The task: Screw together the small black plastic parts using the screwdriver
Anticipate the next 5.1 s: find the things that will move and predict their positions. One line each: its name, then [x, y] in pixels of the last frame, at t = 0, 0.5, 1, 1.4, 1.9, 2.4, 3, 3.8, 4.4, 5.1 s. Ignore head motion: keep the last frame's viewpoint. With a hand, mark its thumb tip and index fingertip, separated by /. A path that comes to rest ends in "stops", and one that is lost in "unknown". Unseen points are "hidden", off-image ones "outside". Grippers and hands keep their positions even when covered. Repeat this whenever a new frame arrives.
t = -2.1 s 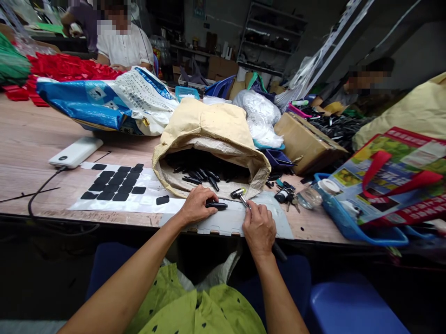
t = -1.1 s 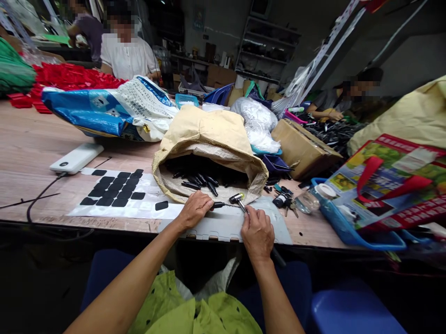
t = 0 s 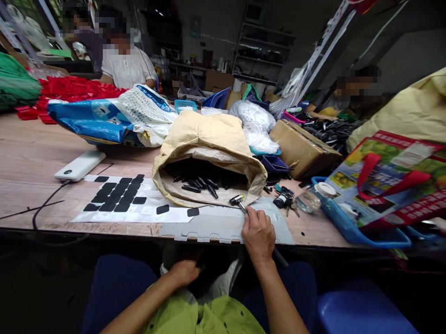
small hammer with black handle: [248, 215] [248, 215] [249, 216] [250, 213] [229, 224] [246, 215] stops
black plastic part: [192, 189] [192, 189] [214, 210] [213, 211] [211, 210] [213, 209] [213, 208] [229, 262] hidden hidden
left hand: [204, 267]/[206, 264] [193, 188]/[193, 187] [214, 214]/[214, 210] [215, 214]/[214, 209] [215, 213]/[215, 209] [215, 211]/[214, 208] [212, 203]/[207, 214] [225, 259]/[227, 258] [215, 277]/[219, 275] [191, 190]/[192, 187]
right hand: [249, 216]/[247, 208] [249, 216]/[247, 208] [248, 216]/[247, 208] [251, 213]/[247, 204] [234, 224]/[228, 214] [248, 215]/[243, 205] [249, 213]/[246, 204] stops

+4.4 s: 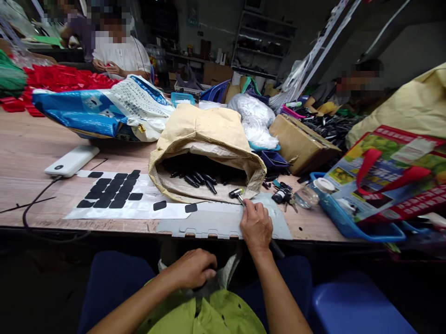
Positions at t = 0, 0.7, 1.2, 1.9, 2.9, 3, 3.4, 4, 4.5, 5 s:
small hammer with black handle: [247, 209] [247, 209] [247, 209] [232, 213] [248, 207] [248, 207] [247, 207] [253, 213] stops
black plastic part: [192, 181] [193, 185] [215, 204] [214, 204] [214, 204] [215, 205] [214, 204] [213, 206] [212, 206] [211, 203]
left hand: [213, 272]/[217, 270] [189, 186]/[189, 182] [214, 207]/[213, 203] [214, 208]/[214, 202] [208, 207]/[212, 203] [207, 208]/[212, 203] [210, 206]/[212, 203] [214, 209]/[216, 204] [215, 209]/[213, 205] [209, 200]/[208, 197]
right hand: [248, 208]/[245, 200] [247, 208]/[245, 200] [247, 209]/[245, 200] [234, 213]/[228, 203] [249, 207]/[246, 199] [249, 207]/[246, 199] [249, 207]/[246, 199] [218, 210]/[217, 202] [214, 210]/[213, 204] [214, 204]/[214, 194]

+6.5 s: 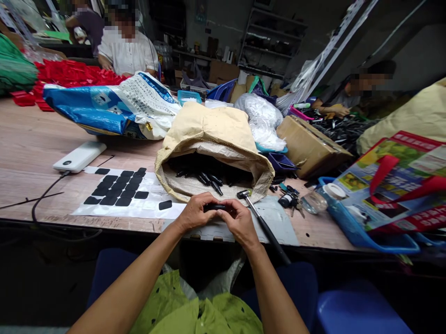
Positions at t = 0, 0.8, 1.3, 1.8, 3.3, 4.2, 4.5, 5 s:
small hammer with black handle: [259, 217] [259, 217] [259, 217] [256, 214] [253, 222] [254, 219] [249, 222] [240, 228]
left hand: [221, 211]/[222, 205] [217, 212]/[221, 213] [221, 214]/[223, 210] [221, 214]/[223, 209] [218, 213]/[220, 209] [217, 211]/[221, 210] [216, 215]/[220, 213] [216, 216]/[220, 214]
right hand: [219, 211]/[219, 205] [220, 213]/[219, 217] [228, 215]/[229, 211] [247, 212]/[243, 209] [255, 225]/[248, 207] [254, 221]/[248, 206] [249, 226]/[242, 210] [248, 233]/[237, 216]

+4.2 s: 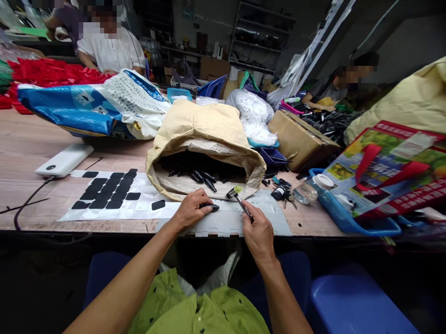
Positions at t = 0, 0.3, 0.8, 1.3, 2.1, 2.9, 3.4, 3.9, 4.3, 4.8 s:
small hammer with black handle: [247, 212] [242, 216] [233, 222] [251, 201] [253, 206] [256, 209] [256, 209] [256, 209] [256, 209] [250, 206]
black plastic part: [209, 207] [209, 209] [208, 209] [208, 207] [210, 208] [215, 209] [209, 264] hidden hidden hidden
black plastic part: hidden hidden hidden hidden hidden [211, 184] [211, 184] [211, 184] [209, 182] [208, 204]
left hand: [211, 207]/[215, 206] [211, 212]/[214, 209] [211, 212]/[214, 210] [210, 209]/[214, 207] [213, 206]/[216, 207] [214, 207]/[216, 210] [206, 264]/[210, 260] [222, 242]/[218, 245] [213, 184]/[206, 185] [210, 208]/[209, 202]
right hand: [247, 215]/[241, 201] [242, 220]/[235, 205] [241, 226]/[230, 211] [256, 208]/[247, 193] [246, 208]/[242, 194] [215, 210]/[217, 212] [238, 201]/[228, 203] [241, 202]/[230, 206] [248, 200]/[235, 203] [250, 205]/[250, 205]

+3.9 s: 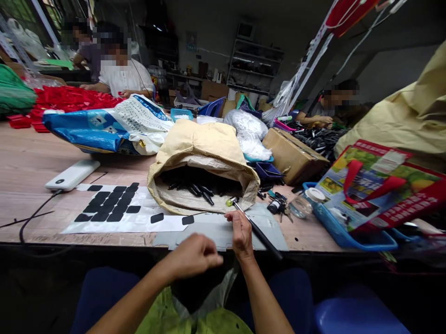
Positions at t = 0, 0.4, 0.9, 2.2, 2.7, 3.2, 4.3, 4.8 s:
small hammer with black handle: [251, 222] [251, 222] [246, 219] [224, 228] [240, 216] [245, 221] stops
black plastic part: [207, 198] [206, 195] [204, 217] [204, 218] [204, 214] [205, 217] [208, 219] [207, 220]
left hand: [218, 256]/[214, 260] [211, 197]/[203, 199] [207, 221]/[206, 216] [207, 219]/[207, 217] [206, 211]/[203, 218] [205, 211]/[197, 221] [207, 215]/[200, 224] [208, 215]/[200, 224]
right hand: [236, 214]/[226, 219] [242, 213]/[230, 216] [246, 219]/[246, 219] [230, 232]/[224, 216] [242, 218]/[236, 207] [213, 219]/[208, 212] [209, 226]/[210, 215] [210, 222]/[208, 219]

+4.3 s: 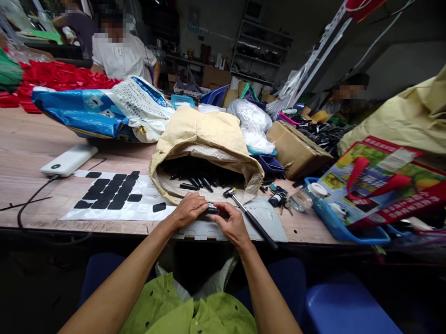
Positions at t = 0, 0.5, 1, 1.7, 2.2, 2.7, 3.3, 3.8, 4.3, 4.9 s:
left hand: [210, 205]/[202, 214] [211, 205]/[203, 214] [209, 205]/[201, 213] [212, 208]/[204, 216] [211, 208]/[205, 215] [212, 212]/[208, 211] [209, 212]/[207, 208] [205, 279]/[211, 269] [200, 275]/[207, 267] [193, 190]/[191, 188]
right hand: [212, 216]/[213, 206] [213, 212]/[211, 210] [212, 214]/[212, 210] [210, 213]/[211, 218] [209, 215]/[213, 210] [212, 217]/[214, 209] [220, 220]/[221, 202] [233, 210]/[232, 198] [229, 210]/[227, 203] [229, 208]/[226, 204]

